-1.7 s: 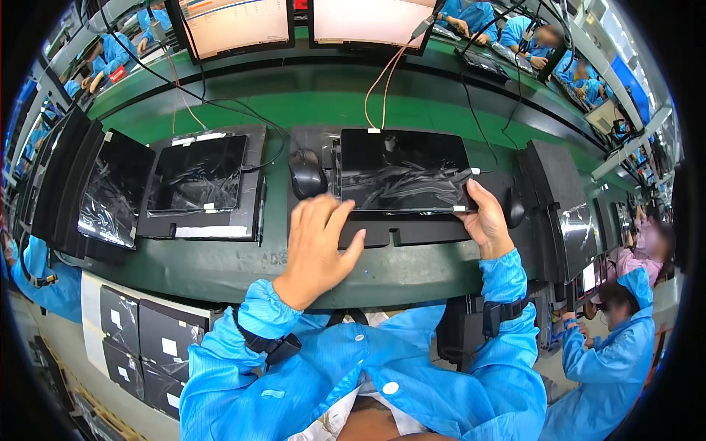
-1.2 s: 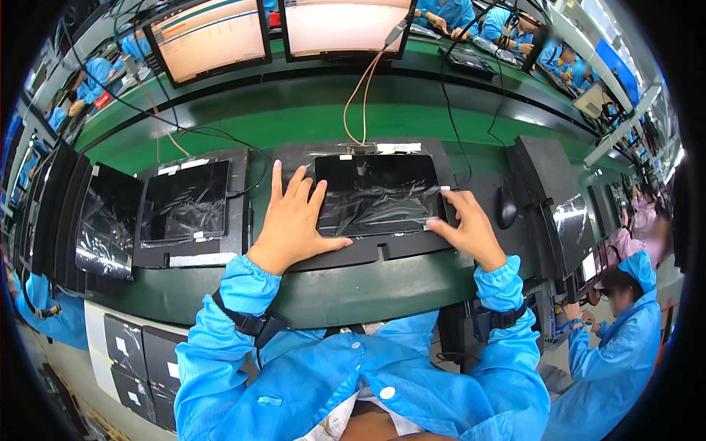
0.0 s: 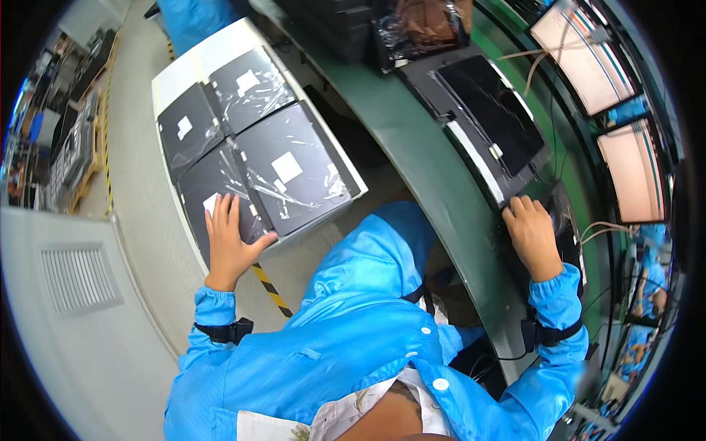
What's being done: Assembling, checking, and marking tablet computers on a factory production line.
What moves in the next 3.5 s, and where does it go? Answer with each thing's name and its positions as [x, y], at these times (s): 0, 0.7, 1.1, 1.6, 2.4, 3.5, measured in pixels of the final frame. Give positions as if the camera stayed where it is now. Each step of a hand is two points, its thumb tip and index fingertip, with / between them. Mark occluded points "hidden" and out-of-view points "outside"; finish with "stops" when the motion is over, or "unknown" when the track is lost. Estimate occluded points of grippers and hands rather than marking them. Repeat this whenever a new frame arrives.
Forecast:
black marker pen: hidden [305, 189] [309, 195] [235, 228] [268, 208] [513, 224]
foam tray with two tablets: [263, 185] [263, 185] [263, 185] [263, 185] [249, 189] [228, 100]
left hand: [269, 233]/[243, 200] [277, 246]/[247, 208] [273, 249]/[243, 209] [236, 249]/[196, 228] [283, 249]/[259, 212] [332, 106]/[330, 96]
right hand: [511, 220]/[511, 217] [296, 186]/[296, 179] [295, 194]/[298, 191] [227, 230]/[222, 225] [258, 208]/[249, 196] [423, 281]/[425, 261]

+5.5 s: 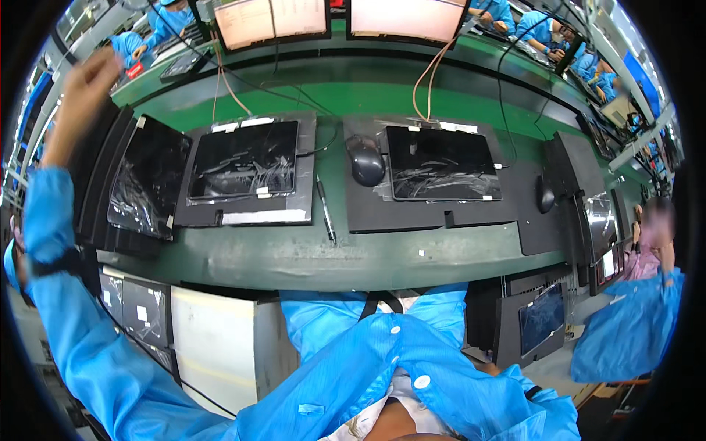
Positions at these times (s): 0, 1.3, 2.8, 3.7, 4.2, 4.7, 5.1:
black tablet in protective film: [244, 161] [244, 161] [244, 161] [244, 161] [230, 169] [213, 363] [205, 360]
black tablet in protective film: [542, 319] [526, 315] hidden hidden hidden hidden hidden
black foam tray: [513, 331] [495, 331] [280, 251] [203, 391] stops
black cable with plug: [304, 153] hidden hidden [308, 153] [298, 124] [298, 124] hidden
left hand: [118, 61]/[121, 61] [472, 313]/[469, 303] [178, 356]/[162, 331] [265, 223]/[246, 189] [227, 191]/[224, 175] [187, 371]/[191, 361] [185, 367]/[188, 362]
right hand: [456, 375]/[459, 372] [519, 330]/[526, 349] [377, 318]/[368, 291] [313, 165]/[315, 156] [282, 154]/[283, 106] [343, 167]/[355, 144] [419, 191]/[427, 166]

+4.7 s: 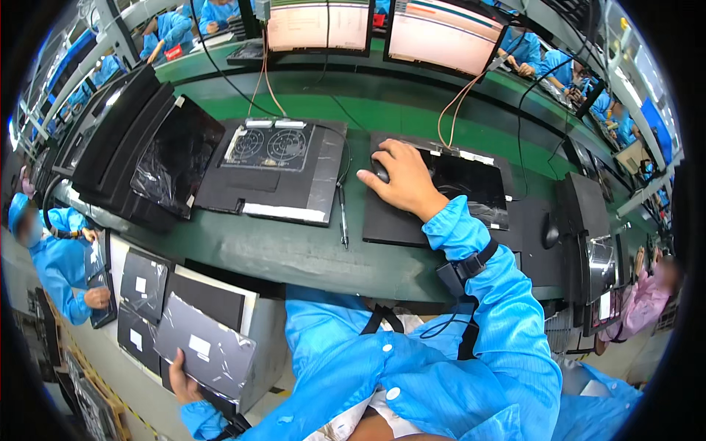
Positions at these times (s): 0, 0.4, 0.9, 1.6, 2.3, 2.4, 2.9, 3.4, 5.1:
black tablet in protective film: [205, 346] [199, 344] [195, 327] stops
black tablet in protective film: [600, 265] [600, 265] [599, 257] [430, 241] [222, 243] [228, 230] [239, 232] [241, 231] [274, 156]
black cable with plug: [341, 180] hidden hidden hidden [331, 177] [313, 201] [300, 224] [303, 228] hidden
left hand: [177, 349]/[183, 341] [175, 346]/[179, 343] [167, 329]/[170, 344] [372, 258]/[409, 248] [225, 272]/[232, 252] [226, 259]/[238, 240] [239, 258]/[250, 238] [241, 258]/[253, 240] [207, 316]/[184, 312]
right hand: [364, 176]/[378, 157] [433, 208]/[443, 185] [576, 277]/[594, 267] [467, 283]/[467, 278] [340, 185]/[340, 178] [322, 214]/[319, 199] [312, 236]/[309, 220] [314, 237]/[311, 223] [307, 230]/[290, 209]

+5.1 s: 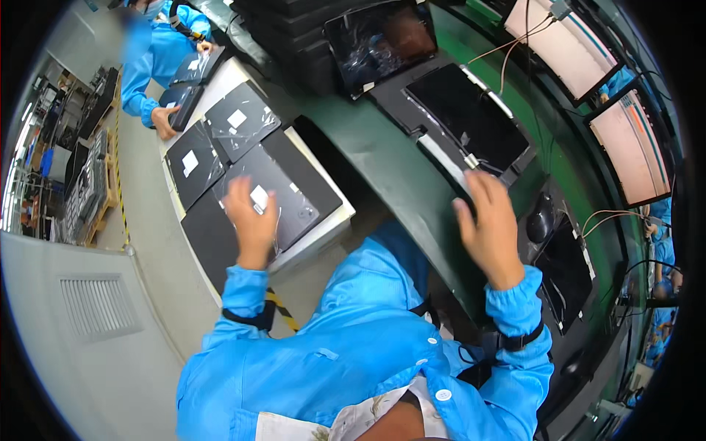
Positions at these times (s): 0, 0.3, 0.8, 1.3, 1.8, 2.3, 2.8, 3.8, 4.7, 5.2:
black foam tray: [226, 229] [226, 229] [247, 209] hidden hidden hidden hidden hidden hidden hidden
black foam tray: [589, 389] [589, 389] [589, 389] [589, 389] [573, 436] outside [469, 435] outside stops
foam tray with two tablets: hidden hidden [622, 302] [622, 302] [622, 302] [622, 302] [622, 302] [611, 270] [596, 385] [583, 396]
left hand: [287, 195]/[267, 175] [251, 214]/[236, 200] [257, 191]/[243, 176] [424, 242]/[434, 241] [468, 286]/[478, 287] [461, 292]/[467, 295] [459, 290]/[468, 294] [450, 296]/[459, 293] [477, 299]/[498, 294] [522, 280]/[545, 258]
right hand: [460, 204]/[465, 176] [322, 236]/[319, 204] [317, 227]/[320, 205] [582, 372]/[601, 376] outside [465, 440]/outside outside [611, 298]/[603, 303] [581, 407]/[582, 402] [569, 319]/[579, 309]

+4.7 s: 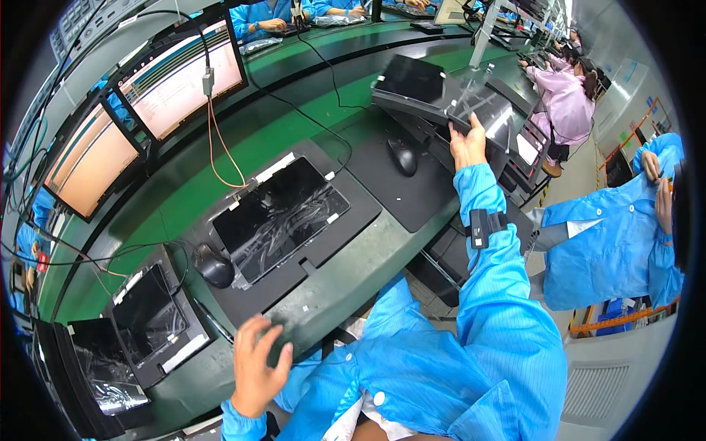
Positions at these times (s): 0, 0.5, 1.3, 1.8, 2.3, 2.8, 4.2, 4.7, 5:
black tablet in protective film: [280, 218] [280, 218] [172, 401] outside hidden hidden outside stops
black tablet in protective film: [493, 116] hidden hidden hidden hidden hidden [229, 366] [223, 360] [229, 359]
foam tray with two tablets: [443, 97] [451, 123] stops
black cable with white-taped plug: [330, 175] [332, 179] [358, 259] [358, 259] [358, 259] [358, 259] [369, 258] [285, 332] [296, 338]
left hand: [286, 348]/[279, 331] [285, 271]/[261, 246] [224, 430]/[212, 428] outside [244, 406]/[233, 394] [284, 311]/[282, 312] [238, 396]/[233, 375] [230, 385]/[222, 368] [236, 385]/[227, 363]
right hand: [470, 110]/[465, 109] [343, 183]/[333, 168] [360, 179]/[350, 161] [346, 220]/[341, 210] [393, 167]/[403, 144] [388, 165]/[396, 145] [373, 262]/[365, 250] [298, 337]/[286, 328] [307, 344]/[297, 337]

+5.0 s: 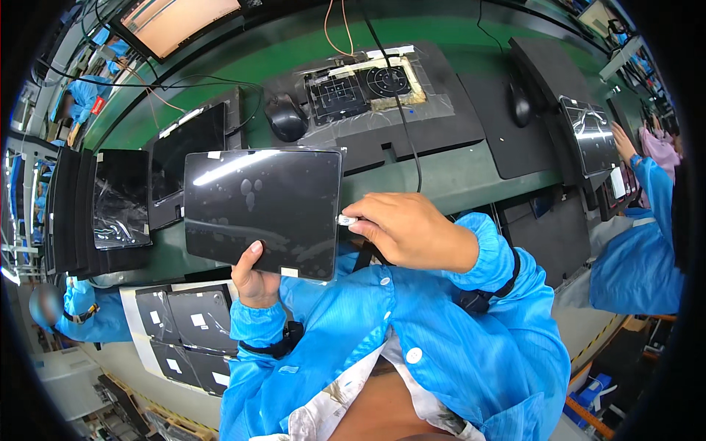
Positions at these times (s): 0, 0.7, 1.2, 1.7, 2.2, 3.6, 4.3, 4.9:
black tablet in protective film: [263, 213] [380, 128] [383, 97] [373, 97] [360, 109] stops
black marker pen: [262, 176] [262, 176] [262, 176] [262, 176] [262, 176] [214, 312] [237, 380] [205, 313]
black cable with white-taped plug: [346, 220] [475, 105] [455, 83] [455, 83] hidden hidden hidden hidden
left hand: [252, 249]/[255, 223] [342, 217]/[339, 204] [352, 186]/[323, 144] [344, 188]/[318, 146] [284, 220]/[277, 227] [258, 391]/[243, 388] [262, 389]/[246, 387] [261, 342]/[233, 341]
right hand: [357, 230]/[351, 217] [465, 119]/[452, 112] [442, 90]/[436, 98] [434, 125]/[440, 93] [293, 193]/[265, 191] [212, 315]/[214, 315] [238, 383]/[238, 383] [205, 316]/[196, 310]

